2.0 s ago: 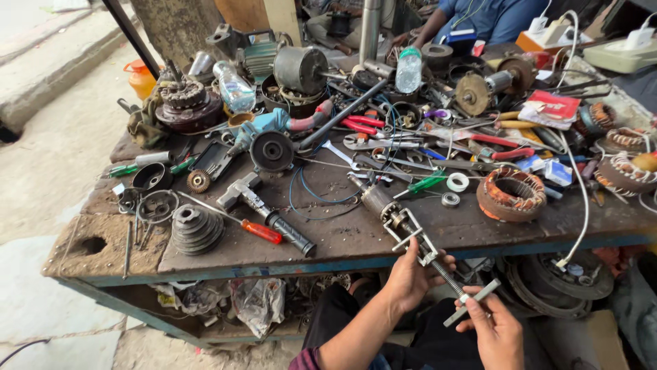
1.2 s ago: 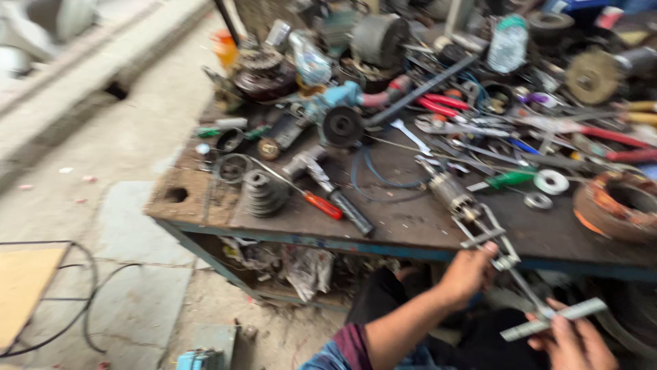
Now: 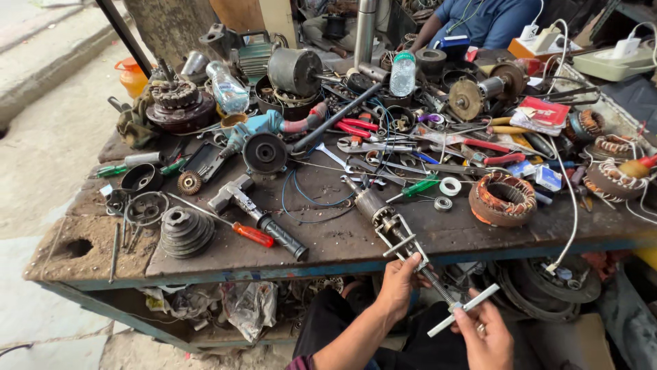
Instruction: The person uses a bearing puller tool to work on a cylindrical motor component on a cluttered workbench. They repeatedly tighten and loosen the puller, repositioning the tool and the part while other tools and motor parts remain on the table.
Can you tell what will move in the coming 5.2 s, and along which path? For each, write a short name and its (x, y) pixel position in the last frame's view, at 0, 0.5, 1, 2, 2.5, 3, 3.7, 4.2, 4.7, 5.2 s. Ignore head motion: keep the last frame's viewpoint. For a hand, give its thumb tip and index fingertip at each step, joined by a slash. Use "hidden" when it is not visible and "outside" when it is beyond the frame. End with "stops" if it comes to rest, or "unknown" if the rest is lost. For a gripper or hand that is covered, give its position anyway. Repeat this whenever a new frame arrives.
metal bearing puller with T-handle: (427, 271) (420, 270) (425, 273) (429, 263) (422, 258) (424, 258) (425, 263) (422, 266) (417, 261) (434, 256)
left hand: (418, 255)/(429, 267) (407, 247)/(422, 261) (411, 246)/(429, 266) (422, 250)/(415, 273) (416, 241)/(414, 268) (412, 243)/(412, 271) (412, 244)/(411, 273) (411, 246)/(411, 274) (406, 244)/(411, 272) (420, 243)/(422, 270)
right hand: (461, 312)/(473, 293) (461, 321)/(467, 305) (456, 315)/(449, 315) (470, 306)/(470, 305) (465, 315)/(471, 305) (474, 302)/(438, 308) (480, 316)/(485, 301) (486, 319)/(492, 305) (447, 310)/(445, 295) (477, 288)/(468, 276)

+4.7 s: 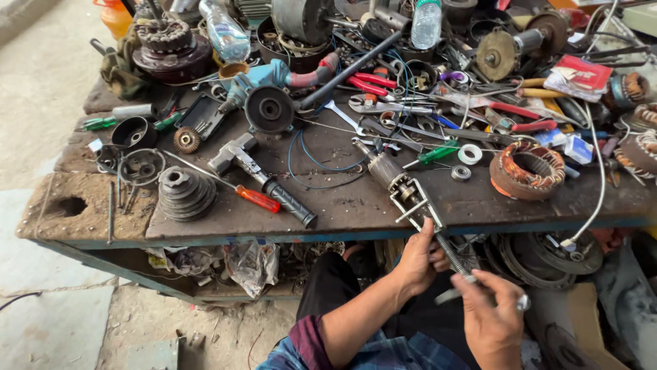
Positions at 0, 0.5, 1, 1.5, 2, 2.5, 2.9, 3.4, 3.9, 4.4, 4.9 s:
metal bearing puller with T-handle: (438, 236) (454, 231) (458, 225) (470, 223) (466, 226) (465, 230) (467, 233) (465, 231) (464, 228) (465, 228) (459, 235)
left hand: (427, 219)/(429, 247) (440, 217)/(439, 244) (449, 214)/(448, 242) (478, 242)/(463, 217) (463, 233)/(455, 205) (451, 239)/(452, 210) (455, 239)/(453, 209) (455, 238)/(453, 207) (454, 236)/(453, 205) (457, 237)/(457, 207) (456, 268)/(448, 242)
right hand: (468, 289)/(469, 273) (499, 266)/(489, 253) (517, 244)/(501, 242) (525, 239)/(509, 238) (518, 252)/(508, 238) (535, 265)/(506, 277) (517, 263)/(516, 251) (524, 272)/(527, 252) (542, 280)/(541, 261) (547, 267)/(543, 256) (514, 260)/(493, 257)

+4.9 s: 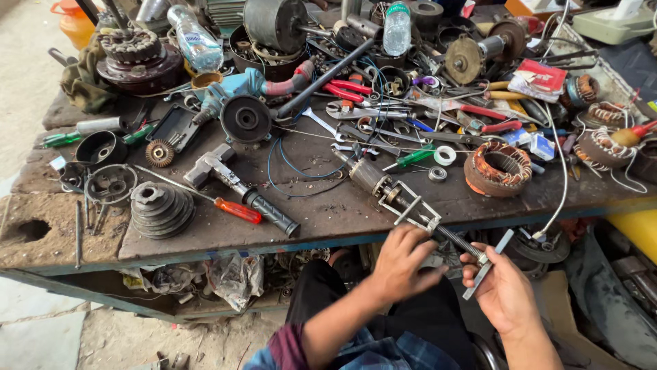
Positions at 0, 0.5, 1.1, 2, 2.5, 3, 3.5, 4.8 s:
metal bearing puller with T-handle: (439, 228) (444, 224) (447, 215) (438, 221) (437, 221) (429, 226) stops
cylindrical motor armature with shaft: (368, 176) (369, 172) (368, 172) (358, 170) stops
left hand: (440, 263)/(431, 238) (425, 221)/(445, 228) (436, 231)/(429, 234) (406, 223)/(406, 180) (404, 223)/(407, 181) (402, 227)/(402, 183) (408, 232)/(409, 190) (408, 233)/(409, 190)
right hand: (493, 249)/(473, 247) (495, 244)/(475, 242) (502, 228)/(483, 227) (495, 239)/(477, 236) (492, 238)/(474, 237) (479, 244)/(462, 242) (478, 249)/(458, 243) (452, 270)/(474, 240)

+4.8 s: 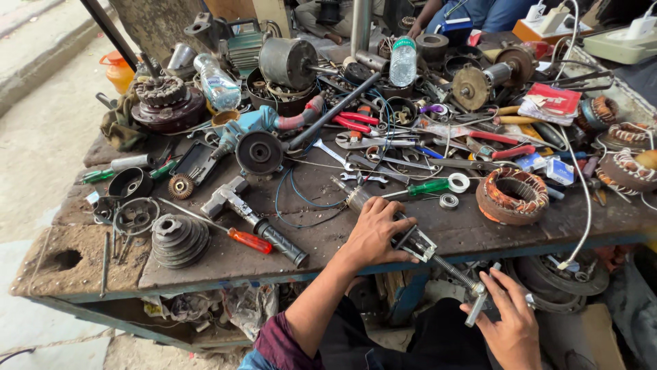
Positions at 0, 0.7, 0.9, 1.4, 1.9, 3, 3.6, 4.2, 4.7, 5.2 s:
metal bearing puller with T-handle: (435, 258) (437, 254) (434, 255) (434, 257) (434, 256) (429, 261) (429, 261) (422, 261) (413, 274) (418, 282)
cylindrical motor armature with shaft: (360, 201) (360, 196) (359, 199) (358, 199) (359, 198) (370, 199) (372, 196) (365, 196) (371, 200) (372, 208)
left hand: (414, 263)/(415, 220) (414, 261)/(414, 219) (412, 262)/(413, 220) (411, 261)/(412, 220) (411, 260)/(412, 219) (420, 243)/(446, 259) (416, 240)/(447, 256) (407, 244)/(441, 258) (397, 244)/(430, 258) (412, 257)/(426, 252)
right hand: (463, 303)/(484, 271) (505, 290)/(486, 289) (483, 301)/(495, 286) (481, 292)/(490, 284) (490, 289)/(487, 284) (476, 293)/(466, 281) (454, 307)/(476, 290) (441, 321)/(476, 293) (416, 332)/(445, 316) (427, 341)/(457, 335)

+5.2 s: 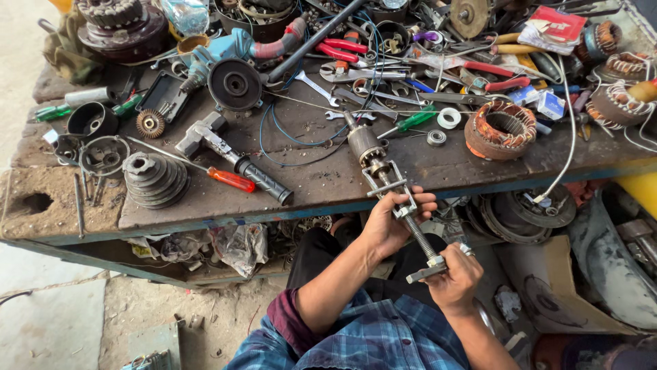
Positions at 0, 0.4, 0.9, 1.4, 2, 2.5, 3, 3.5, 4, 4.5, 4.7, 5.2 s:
metal bearing puller with T-handle: (408, 218) (418, 218) (425, 225) (424, 216) (424, 207) (417, 206) (424, 210) (434, 206) (442, 204) (427, 207) (430, 203) (421, 203)
cylindrical motor armature with shaft: (364, 144) (367, 146) (365, 150) (359, 148) (362, 147) (359, 146) (358, 150) (359, 149) (360, 147) (346, 149) stops
left hand: (403, 195)/(418, 190) (427, 254)/(407, 248) (442, 243)/(411, 207) (441, 224)/(412, 202) (440, 218)/(411, 195) (435, 208)/(410, 194) (441, 208)/(416, 197) (449, 196)/(423, 190) (451, 192)/(425, 187) (439, 197)/(413, 187) (440, 191)/(415, 184) (436, 186)/(407, 182)
right hand: (412, 271)/(442, 266) (425, 272)/(450, 260) (426, 276)/(453, 248) (430, 273)/(455, 237) (431, 274)/(454, 235) (414, 276)/(446, 232) (431, 272)/(454, 232) (466, 247)/(468, 223) (500, 227)/(465, 224) (487, 233)/(452, 224) (488, 229)/(455, 222) (486, 218)/(452, 223)

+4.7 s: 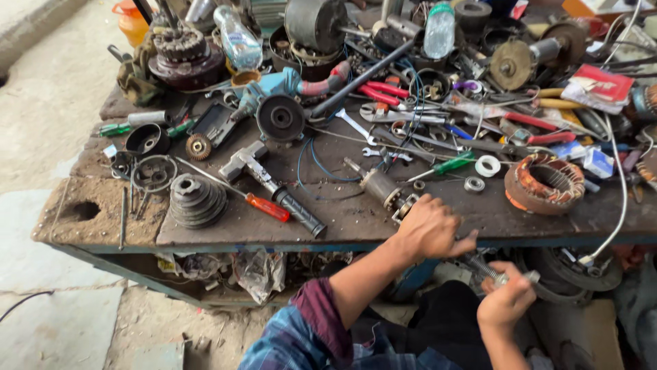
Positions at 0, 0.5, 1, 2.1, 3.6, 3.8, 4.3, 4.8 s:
metal bearing puller with T-handle: (461, 251) (450, 249) (445, 250) (446, 256) (428, 252) (425, 252) (427, 236) (439, 242)
cylindrical motor armature with shaft: (381, 187) (377, 185) (374, 186) (380, 183) (368, 182) (365, 181) (352, 184) (351, 191)
left hand: (473, 241)/(447, 230) (467, 234)/(437, 227) (461, 237)/(437, 226) (457, 253)/(432, 234) (438, 243)/(420, 230) (435, 242)/(419, 230) (435, 216)/(413, 218) (442, 221)/(421, 219)
right hand: (523, 284)/(485, 272) (519, 272)/(482, 272) (472, 305)/(493, 277) (465, 319)/(488, 281) (434, 312)/(463, 274) (433, 309)/(460, 270) (468, 289)/(465, 269) (482, 251)/(460, 267)

